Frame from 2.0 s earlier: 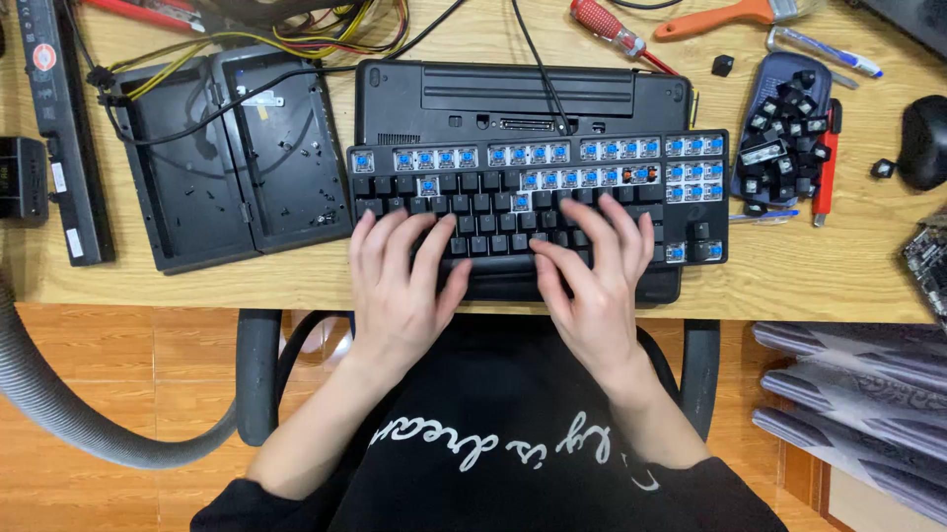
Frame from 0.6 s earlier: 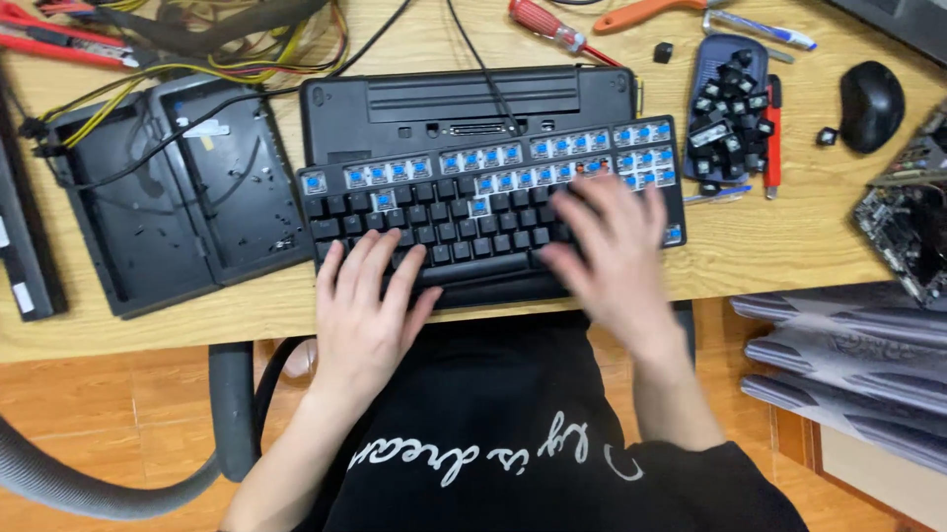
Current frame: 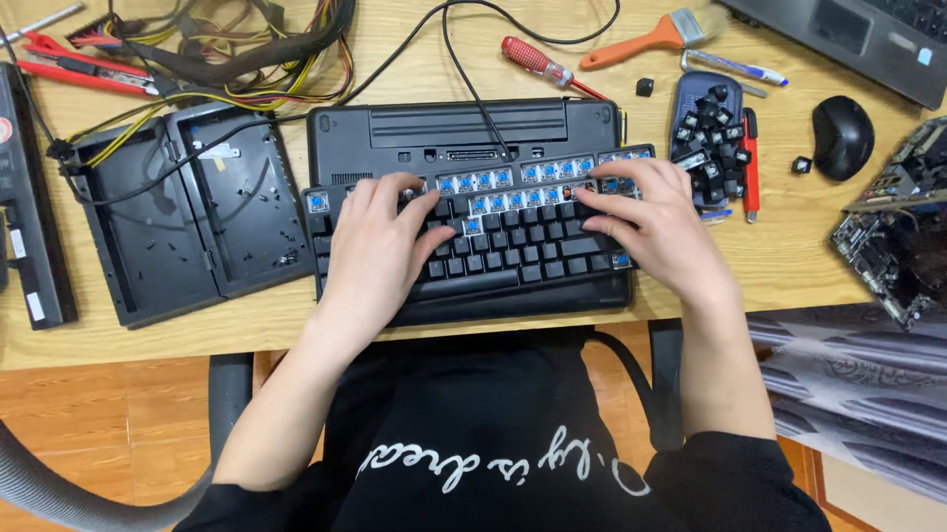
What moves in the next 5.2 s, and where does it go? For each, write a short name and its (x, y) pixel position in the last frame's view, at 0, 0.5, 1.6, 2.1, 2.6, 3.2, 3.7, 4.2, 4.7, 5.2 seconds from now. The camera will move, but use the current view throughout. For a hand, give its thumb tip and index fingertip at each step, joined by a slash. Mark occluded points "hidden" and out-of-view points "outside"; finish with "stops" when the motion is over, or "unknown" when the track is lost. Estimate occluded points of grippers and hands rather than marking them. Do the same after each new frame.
wide black keycap: (587, 207) (601, 198) (652, 231) (737, 169) hidden hidden hidden hidden hidden hidden
left hand: (448, 233)/(434, 194) (474, 226)/(465, 193) (487, 253)/(485, 209) (437, 217)/(424, 195) (471, 223)/(460, 199) (540, 278)/(531, 256) (538, 280)/(525, 260) (543, 290)/(526, 266) (561, 305)/(567, 273) (415, 229)/(395, 192)
right hand: (588, 228)/(581, 198) (600, 205)/(616, 191) (651, 234)/(655, 214) (737, 183)/(758, 153) (626, 266)/(653, 244) (642, 252)/(658, 251) (629, 262)/(662, 242) (650, 263)/(662, 264) (644, 278)/(649, 251) (759, 163)/(786, 139)

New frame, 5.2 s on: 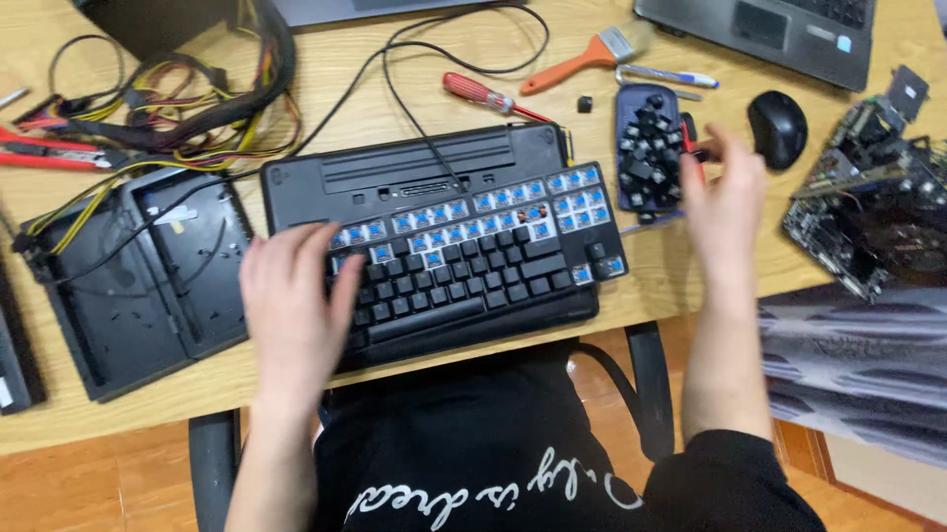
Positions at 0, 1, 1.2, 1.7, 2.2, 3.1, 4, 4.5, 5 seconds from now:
left hand: (367, 265)/(340, 233) (325, 281)/(312, 267) (320, 277)/(304, 260) (461, 330)/(448, 293) (296, 295)/(280, 265) (329, 287)/(318, 264) (319, 291)/(319, 251) (507, 346)/(519, 268) (398, 280)/(382, 235)
right hand: (689, 159)/(708, 135) (538, 247)/(538, 211) (541, 247)/(543, 212) (574, 259)/(574, 240) (614, 207)/(610, 192) (490, 193)/(491, 179) (553, 201)/(562, 167) (529, 260)/(490, 261) (687, 135)/(678, 132)

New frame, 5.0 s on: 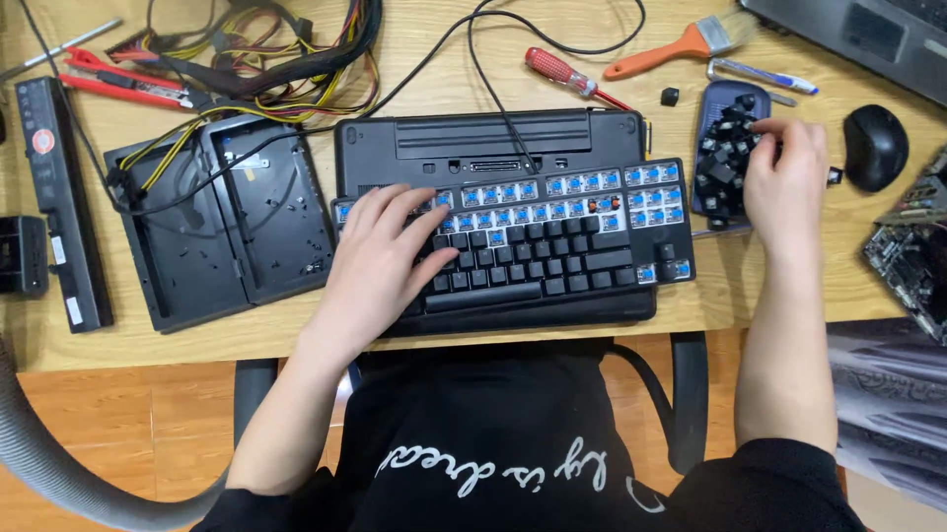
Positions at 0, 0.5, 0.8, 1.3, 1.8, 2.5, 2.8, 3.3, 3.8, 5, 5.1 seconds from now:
left hand: (449, 254)/(441, 206) (439, 238)/(431, 214) (433, 225)/(422, 203) (592, 244)/(592, 211) (657, 228)/(672, 181) (535, 253)/(529, 224) (522, 240)/(513, 219) (518, 248)/(518, 216) (545, 264)/(554, 239) (510, 252)/(513, 217) (510, 254)/(514, 218)
right hand: (772, 147)/(762, 142) (565, 258)/(568, 206) (579, 246)/(575, 210) (595, 240)/(594, 219) (598, 245)/(597, 205) (655, 179)/(661, 159) (724, 179)/(737, 157) (540, 270)/(543, 237) (562, 261)/(566, 218) (652, 289)/(640, 262) (654, 289)/(642, 266)

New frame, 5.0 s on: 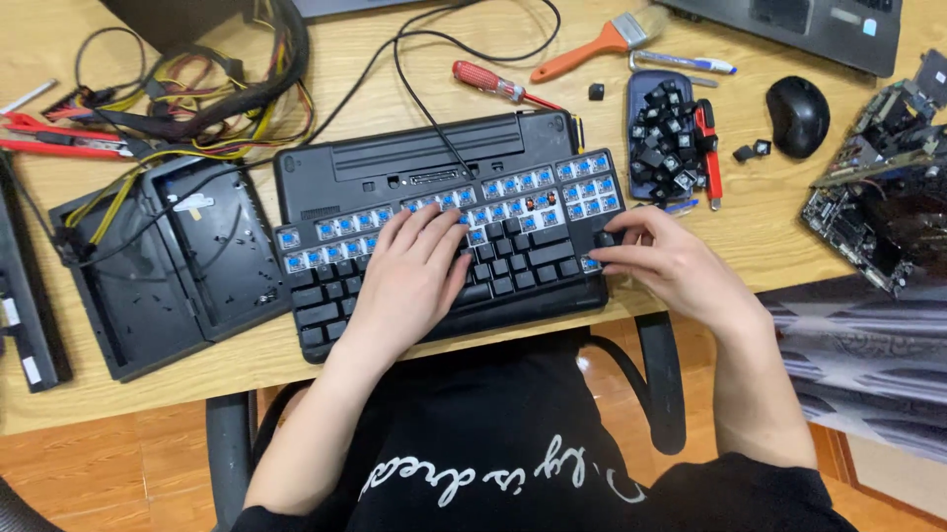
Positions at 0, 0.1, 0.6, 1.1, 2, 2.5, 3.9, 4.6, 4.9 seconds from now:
black computer mouse: (798, 117) (798, 117) (798, 117) (798, 117) (798, 117) (798, 117) (768, 120) stops
left hand: (464, 260)/(462, 226) (465, 262)/(462, 227) (466, 262)/(462, 227) (463, 263)/(458, 231) (462, 268)/(456, 237) (459, 275)/(452, 242) (376, 245)/(356, 201) (424, 343)/(418, 289) (429, 343)/(414, 298)
right hand: (609, 277)/(592, 253) (611, 276)/(596, 256) (593, 240)/(616, 225) (595, 247)/(608, 239) (605, 251)/(600, 227) (636, 170)/(657, 157) (763, 132)/(773, 109) stops

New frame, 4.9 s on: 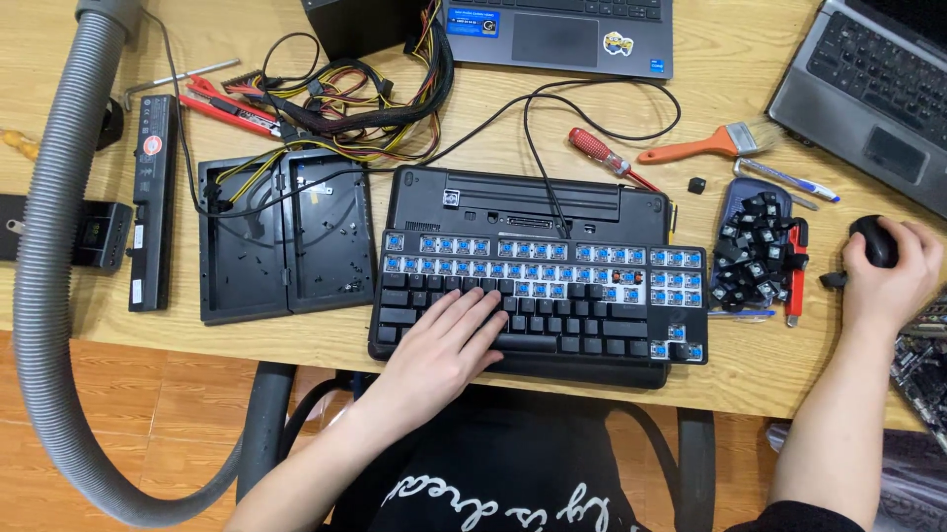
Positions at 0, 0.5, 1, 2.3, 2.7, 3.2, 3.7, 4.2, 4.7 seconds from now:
black computer mouse: (874, 245) (880, 244) (894, 245) (890, 262) (890, 262) (890, 256) (894, 262) (900, 257) (886, 257)
left hand: (500, 358)/(501, 314) (514, 355)/(508, 313) (511, 351)/(509, 323) (484, 360)/(484, 319) (456, 321)/(455, 284) (417, 278)/(417, 254) (448, 301)/(444, 272) (453, 307)/(461, 280) (458, 308)/(462, 284)
right hand: (863, 256)/(878, 239) (865, 254)/(882, 238) (879, 252)/(909, 236) (664, 358)/(675, 363) (610, 350)/(613, 328) (882, 263)/(910, 248) (874, 276)/(918, 257) (882, 272)/(924, 251) (875, 271)/(924, 248)

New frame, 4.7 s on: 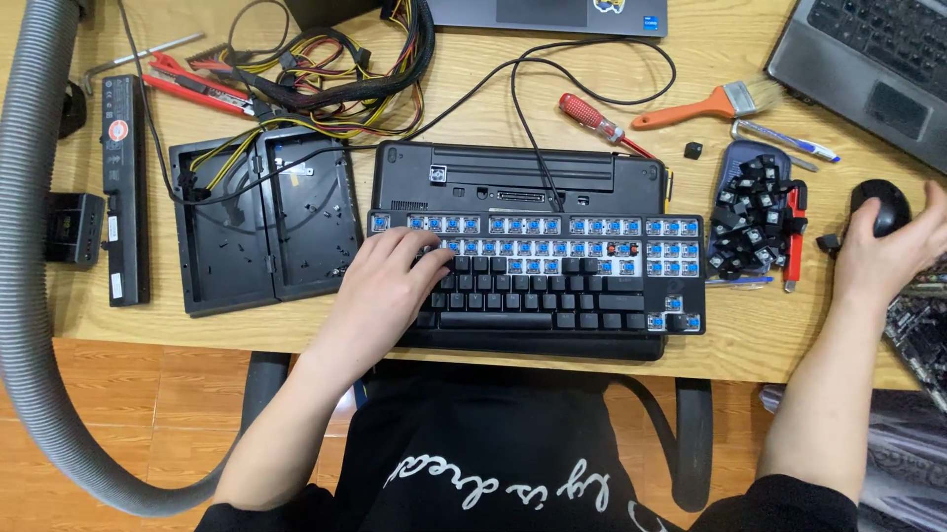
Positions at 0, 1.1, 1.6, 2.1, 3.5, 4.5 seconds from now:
small black keycap: (448, 263) (442, 265) (441, 264) (441, 265) (540, 206) hidden
left hand: (442, 277)/(445, 252) (437, 278)/(433, 251) (444, 279)/(437, 257) (439, 274)/(434, 250) (545, 220)/(528, 203) (569, 345)/(591, 295)
right hand: (868, 225)/(918, 199) (869, 221)/(907, 205) (860, 219)/(891, 195) (854, 222)/(882, 201) (851, 223)/(889, 200) (863, 219)/(898, 196)

